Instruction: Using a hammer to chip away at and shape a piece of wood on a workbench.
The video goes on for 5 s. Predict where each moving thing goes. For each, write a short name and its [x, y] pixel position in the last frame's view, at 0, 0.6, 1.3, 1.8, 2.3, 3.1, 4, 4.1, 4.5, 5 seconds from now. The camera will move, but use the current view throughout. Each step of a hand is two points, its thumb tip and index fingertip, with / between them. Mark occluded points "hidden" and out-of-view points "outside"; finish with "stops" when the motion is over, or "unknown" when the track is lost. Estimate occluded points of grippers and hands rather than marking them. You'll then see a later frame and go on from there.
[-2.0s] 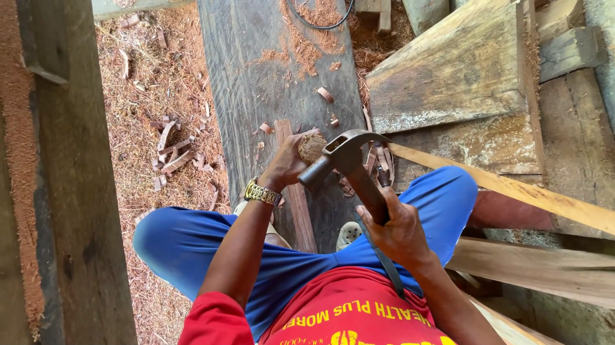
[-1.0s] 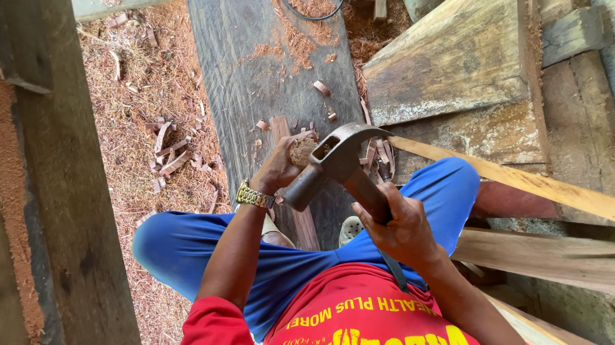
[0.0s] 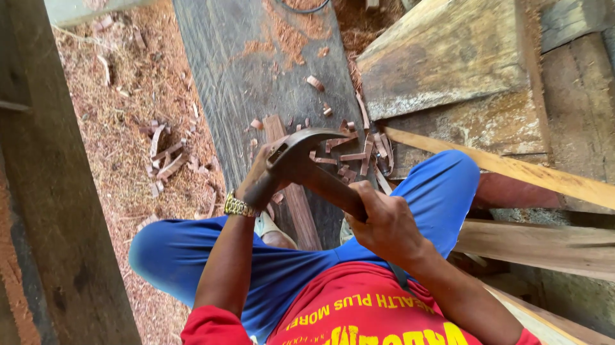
claw hammer with dark wooden handle: [317, 178] [328, 189] [317, 179] [317, 182] [313, 179] [319, 163] [299, 167] [296, 167] [305, 168] [290, 148]
chisel with round wooden handle: [281, 156] [281, 159] hidden hidden hidden hidden [252, 136] [248, 136] [267, 137] [242, 133]
left hand: [295, 163]/[300, 138] [292, 162]/[292, 145] [297, 160]/[301, 145] [306, 173]/[309, 152] [301, 164]/[306, 145] [294, 144]/[288, 127] [285, 143]/[286, 129] [282, 140]/[283, 127] [298, 146]/[300, 133] [273, 130]/[271, 118]
right hand: [347, 213]/[354, 190] [349, 213]/[354, 193] [346, 207]/[349, 186] [345, 211]/[348, 193] [341, 208]/[344, 188] [329, 205]/[341, 184] [446, 240]/[434, 241] [445, 246]/[435, 246] [439, 259]/[433, 254] [436, 251]/[436, 242]

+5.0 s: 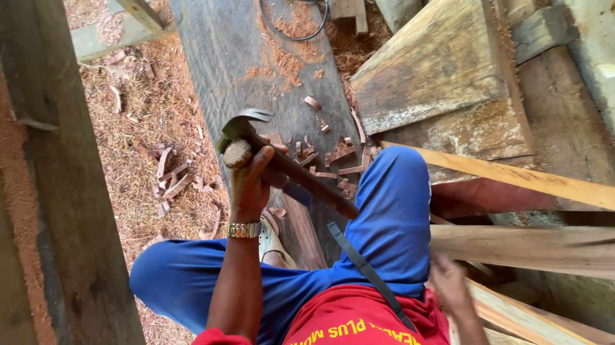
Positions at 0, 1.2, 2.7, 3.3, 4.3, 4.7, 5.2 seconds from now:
claw hammer with dark wooden handle: [284, 165] [378, 164] [351, 172] [300, 185] [290, 182] [292, 183] [295, 183]
chisel with round wooden handle: [238, 154] [290, 164] [289, 172] [274, 190] [276, 173] [278, 171] hidden
left hand: [267, 149]/[266, 139] [316, 170]/[305, 160] [312, 179]/[305, 164] [291, 182]/[292, 163] [285, 189]/[283, 175] [284, 185]/[283, 172] [285, 183]/[282, 168]
right hand: [438, 260]/[437, 251] [365, 205]/[374, 199] [354, 216]/[365, 205] [342, 214]/[344, 194] [338, 195]/[338, 180] [336, 193]/[334, 179] [337, 196]/[333, 177]

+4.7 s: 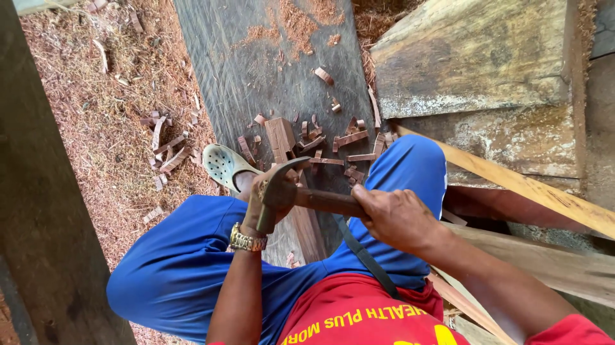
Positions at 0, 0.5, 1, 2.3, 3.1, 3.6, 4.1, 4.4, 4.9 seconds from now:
claw hammer with dark wooden handle: [309, 198] [312, 197] [315, 194] [315, 210] [331, 182] [329, 186] [321, 195] [321, 189] [312, 192]
chisel with round wooden handle: [291, 175] hidden hidden hidden hidden hidden hidden [299, 165] [292, 166]
left hand: [298, 190]/[297, 177] [299, 190]/[296, 173] [303, 188]/[299, 175] [277, 165]/[296, 162] [309, 170]/[312, 146] [300, 166]/[309, 153] [301, 180]/[305, 157] [306, 190]/[307, 165] [303, 191]/[301, 167]
right hand: [361, 213]/[360, 197] [361, 215]/[358, 194] [362, 213]/[359, 191] [366, 222]/[365, 203] [372, 215]/[375, 196] [369, 217]/[372, 201] [370, 219]/[371, 200] [372, 216]/[374, 195] [367, 216]/[365, 192]

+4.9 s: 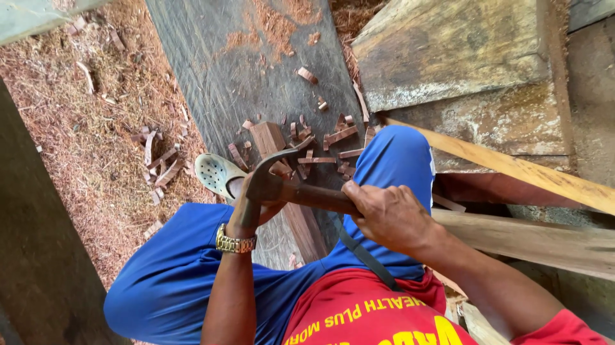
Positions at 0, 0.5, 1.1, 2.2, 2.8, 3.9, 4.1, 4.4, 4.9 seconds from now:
claw hammer with dark wooden handle: [300, 194] [292, 200] [285, 213] [302, 193] [299, 201] [296, 196] [303, 191] [296, 183] [308, 183]
chisel with round wooden handle: [280, 170] [270, 182] [271, 187] [281, 174] [277, 178] hidden hidden hidden [241, 177]
left hand: [293, 194]/[289, 170] [284, 193]/[284, 178] [283, 191]/[283, 174] [291, 195]/[284, 171] [290, 191]/[283, 173] [289, 184]/[284, 166] [290, 185]/[286, 168] [290, 182]/[284, 162] [276, 178]/[267, 160]
right hand: [356, 213]/[352, 188] [351, 212]/[348, 195] [345, 214]/[342, 201] [350, 212]/[347, 193] [350, 219]/[346, 197] [344, 218]/[343, 197] [342, 211]/[345, 195] [346, 212]/[347, 192] [351, 214]/[353, 195]

